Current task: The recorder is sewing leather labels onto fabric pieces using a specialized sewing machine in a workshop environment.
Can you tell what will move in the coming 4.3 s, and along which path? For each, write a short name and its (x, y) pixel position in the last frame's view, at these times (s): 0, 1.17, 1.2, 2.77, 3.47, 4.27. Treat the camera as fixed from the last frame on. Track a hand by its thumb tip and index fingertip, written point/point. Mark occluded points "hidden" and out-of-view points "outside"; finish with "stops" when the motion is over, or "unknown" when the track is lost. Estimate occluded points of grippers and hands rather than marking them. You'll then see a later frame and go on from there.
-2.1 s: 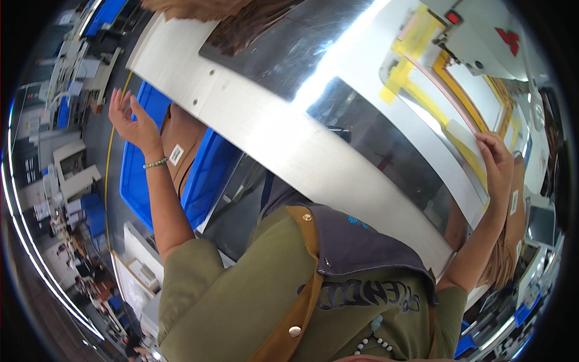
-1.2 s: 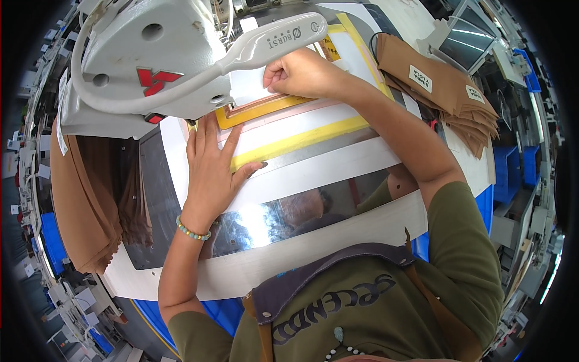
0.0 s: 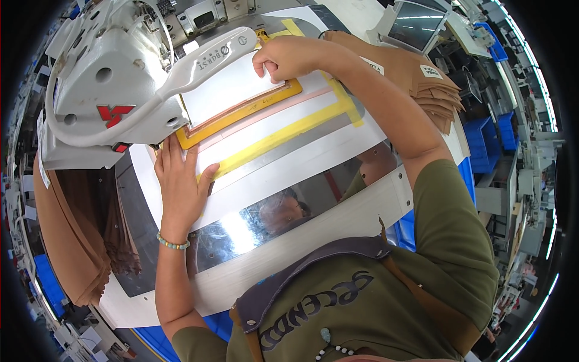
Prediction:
large brown fabric panel: (65, 235) (65, 235) (65, 235) (37, 235) (124, 205) (144, 176)
left hand: (216, 164)/(193, 139) (215, 161)/(192, 138) (215, 161)/(193, 138) (23, 202)/(25, 203) (159, 231)/(154, 202) (133, 234)/(130, 216)
right hand: (276, 80)/(266, 76) (285, 77)/(272, 78) (286, 75)/(273, 76) (278, 68)/(267, 65) (225, 162)/(204, 159) (239, 138)/(234, 137)

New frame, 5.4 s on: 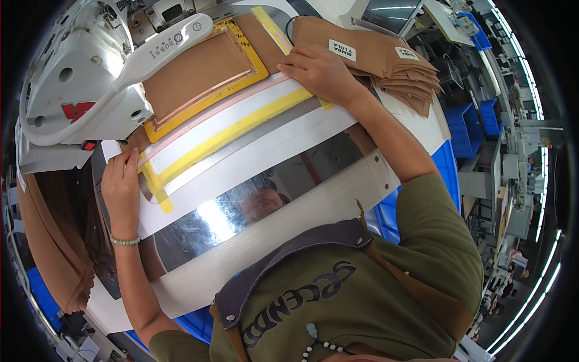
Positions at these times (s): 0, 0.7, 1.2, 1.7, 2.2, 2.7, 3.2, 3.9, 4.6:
large brown fabric panel: (201, 77) (200, 75) (189, 81) (201, 75) (199, 76) (195, 77) (195, 75) (217, 70) (217, 70)
brown pocket piece with white label: (342, 47) (342, 47) (342, 47) (342, 47) (342, 47) (342, 47) (342, 47) (336, 43) (205, 64)
left hand: (132, 165)/(133, 150) (137, 175)/(137, 155) (161, 175)/(150, 146) (146, 178)/(138, 153) (148, 178)/(137, 153) (147, 178)/(137, 154) (148, 179)/(138, 154) (143, 178)/(135, 153) (134, 147)/(130, 135)
right hand: (294, 75)/(284, 66) (307, 82)/(295, 68) (306, 84)/(301, 68) (299, 87)/(293, 66) (300, 86)/(293, 67) (303, 87)/(297, 67) (305, 83)/(298, 68) (339, 46)/(340, 39) (212, 49)/(205, 44)

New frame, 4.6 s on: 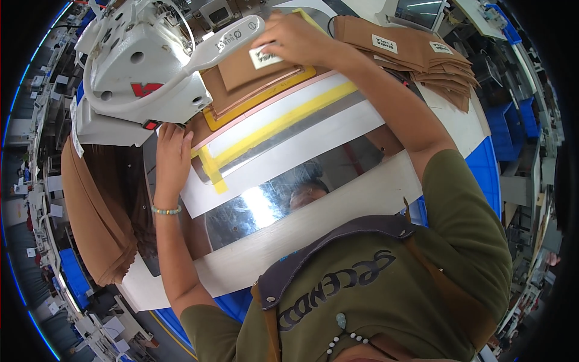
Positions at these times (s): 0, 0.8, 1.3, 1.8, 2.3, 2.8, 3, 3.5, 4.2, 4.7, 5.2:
large brown fabric panel: (226, 93) (226, 93) (226, 93) (226, 93) (226, 93) (226, 93) (226, 93) (226, 93) (270, 108) (269, 106) (262, 109)
brown pocket piece with white label: (256, 62) (250, 74) (250, 74) (249, 72) (247, 70) (244, 73) (247, 84) (259, 104) (267, 112) stops
left hand: (189, 135)/(185, 124) (191, 111)/(193, 96) (203, 103)/(208, 84) (195, 107)/(200, 89) (190, 115)/(192, 97) (181, 119)/(182, 106) (174, 119)/(175, 108) (167, 129)/(171, 125) (239, 143)/(242, 120) (251, 142)/(259, 116) (264, 137)/(264, 112)
right hand: (262, 47)/(255, 43) (234, 103)/(215, 110) (232, 108)/(216, 114) (233, 102)/(217, 110) (232, 104)/(218, 109) (229, 97)/(215, 101) (228, 94)/(211, 99) (237, 109)/(219, 117) (306, 89)/(295, 78) (303, 91)/(293, 76) (303, 93)/(292, 78)

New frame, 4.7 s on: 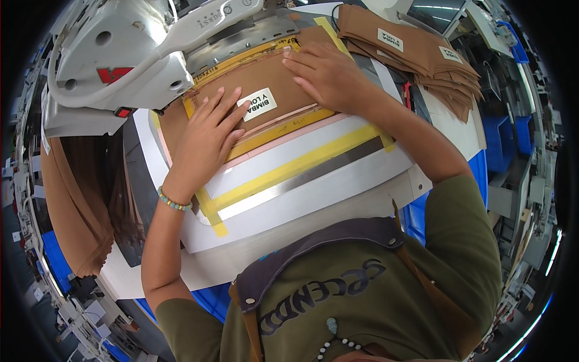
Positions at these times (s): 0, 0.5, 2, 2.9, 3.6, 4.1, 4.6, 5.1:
large brown fabric panel: (258, 93) (248, 97) (189, 130) (177, 137) (171, 121) (169, 102) (179, 97) (177, 92)
brown pocket piece with white label: (255, 99) (252, 98) (192, 128) (182, 133) (176, 120) (170, 107) (173, 101) (165, 100)
left hand: (235, 130)/(246, 103) (250, 126)/(252, 99) (225, 120)/(222, 98) (214, 154)/(220, 126) (209, 153)/(215, 121) (198, 128)/(201, 102) (167, 116)/(166, 102) (117, 127)/(110, 120)
right hand: (297, 80)/(288, 63) (297, 82)/(287, 64) (239, 115)/(227, 94) (250, 157)/(238, 142) (242, 146)/(227, 128) (245, 117)/(232, 104) (398, 256)/(375, 270) (450, 276)/(412, 276)

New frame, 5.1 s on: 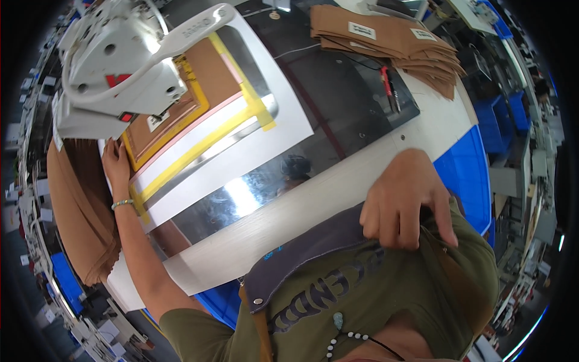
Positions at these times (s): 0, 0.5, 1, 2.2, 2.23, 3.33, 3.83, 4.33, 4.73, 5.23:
large brown fabric panel: (172, 107) (193, 87) (235, 62) (215, 320) (214, 317) hidden hidden hidden hidden hidden
brown pocket piece with white label: (161, 116) (183, 91) (227, 63) (218, 319) (218, 318) hidden hidden hidden hidden hidden
left hand: (118, 144)/(111, 138) (134, 122)/(122, 121) (166, 95)/(155, 89) (220, 341)/(211, 343) (226, 340)/(217, 342) (211, 145)/(191, 119) (215, 141)/(190, 114) (208, 136)/(187, 113) stops
right hand: (453, 249)/(412, 254) (286, 98)/(283, 90) (256, 100)/(258, 94) (287, 89)/(287, 91) (287, 82)/(285, 86) (229, 74)/(228, 70) (213, 90)/(215, 84) (263, 53)/(259, 50) (269, 59)/(262, 52) (263, 41)/(267, 44)

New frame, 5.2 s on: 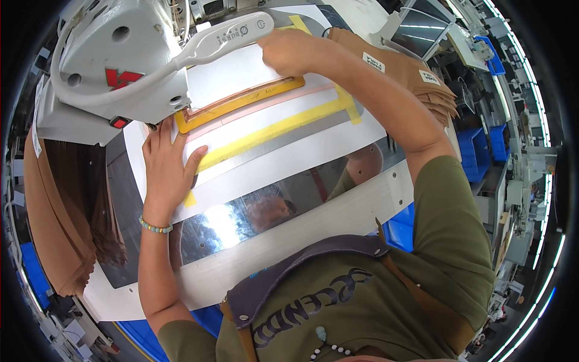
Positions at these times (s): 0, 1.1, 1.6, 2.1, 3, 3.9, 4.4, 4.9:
large brown fabric panel: (47, 222) (44, 220) (26, 226) (116, 183) (176, 118) (246, 77) stops
left hand: (201, 148)/(184, 118) (49, 175)/(42, 168) (19, 176)/(18, 172) (149, 210)/(146, 193) (133, 193)/(134, 169) (165, 171)/(160, 143) (165, 169)/(161, 142) (157, 169)/(150, 146)
right hand: (274, 56)/(277, 61) (264, 77)/(252, 72) (262, 75)/(252, 73) (198, 157)/(174, 150) (279, 113)/(273, 108) (333, 98)/(327, 79) (323, 99)/(320, 80) (333, 95)/(330, 74)

